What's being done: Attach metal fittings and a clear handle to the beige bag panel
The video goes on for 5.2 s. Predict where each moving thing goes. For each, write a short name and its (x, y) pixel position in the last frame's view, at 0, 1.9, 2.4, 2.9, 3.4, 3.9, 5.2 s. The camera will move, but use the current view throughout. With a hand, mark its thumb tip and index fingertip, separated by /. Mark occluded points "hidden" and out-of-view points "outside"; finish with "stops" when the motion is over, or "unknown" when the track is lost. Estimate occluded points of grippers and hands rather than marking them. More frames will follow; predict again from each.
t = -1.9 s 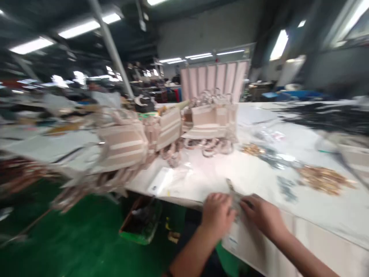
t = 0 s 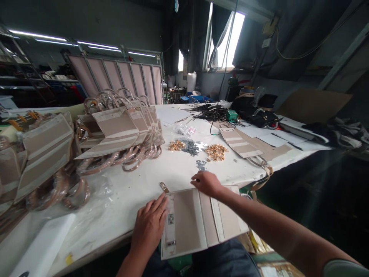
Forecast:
beige bag panel with wrapped handles and gold clasp: (202, 220) (172, 223) (171, 211) (197, 233) (203, 224) (202, 222) hidden
left hand: (165, 210)/(168, 199) (171, 227)/(170, 209) (172, 217)/(167, 211) (168, 211)/(163, 216) (167, 199)/(165, 206) (167, 199)/(165, 205) unknown

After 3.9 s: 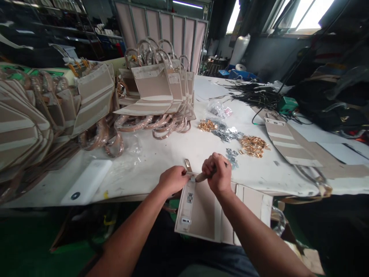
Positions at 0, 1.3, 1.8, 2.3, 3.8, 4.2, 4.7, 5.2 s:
beige bag panel with wrapped handles and gold clasp: (222, 212) hidden hidden (216, 222) (224, 214) (214, 213) outside (205, 231)
small hand tool: (203, 176) hidden hidden hidden (206, 227) (269, 252) (342, 194) (262, 174)

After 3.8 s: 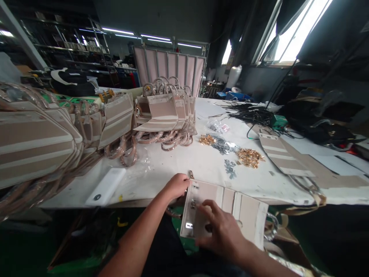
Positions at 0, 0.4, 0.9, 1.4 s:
beige bag panel with wrapped handles and gold clasp: (224, 215) (212, 202) (213, 214) (204, 204)
small hand tool: (209, 228) (248, 221) (270, 168) (240, 168)
left hand: (193, 182)/(189, 187) (186, 172)/(186, 173) (152, 198)/(163, 155) (179, 167)/(175, 164)
right hand: (200, 234)/(196, 206) (233, 223)/(220, 213) (254, 165)/(231, 160) (225, 165)/(226, 156)

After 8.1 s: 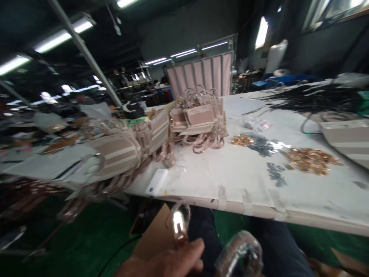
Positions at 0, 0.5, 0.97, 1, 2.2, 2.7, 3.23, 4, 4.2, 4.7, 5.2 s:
beige bag panel with wrapped handles and white stripes: hidden (211, 228) (219, 225) (214, 224) (214, 230) (212, 226) (210, 222) (220, 207) (222, 205) (223, 199) (222, 198)

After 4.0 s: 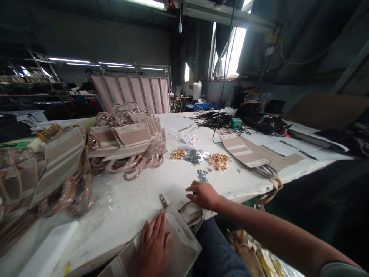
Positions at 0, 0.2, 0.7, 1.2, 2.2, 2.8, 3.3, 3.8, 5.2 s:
beige bag panel with wrapped handles and white stripes: (156, 250) (158, 246) (161, 235) (160, 235) (151, 253) (145, 271) outside outside outside
right hand: (189, 196)/(186, 192) (211, 177)/(209, 176) (195, 162)/(195, 158) (201, 171)/(200, 168) (209, 174)/(207, 171) unknown

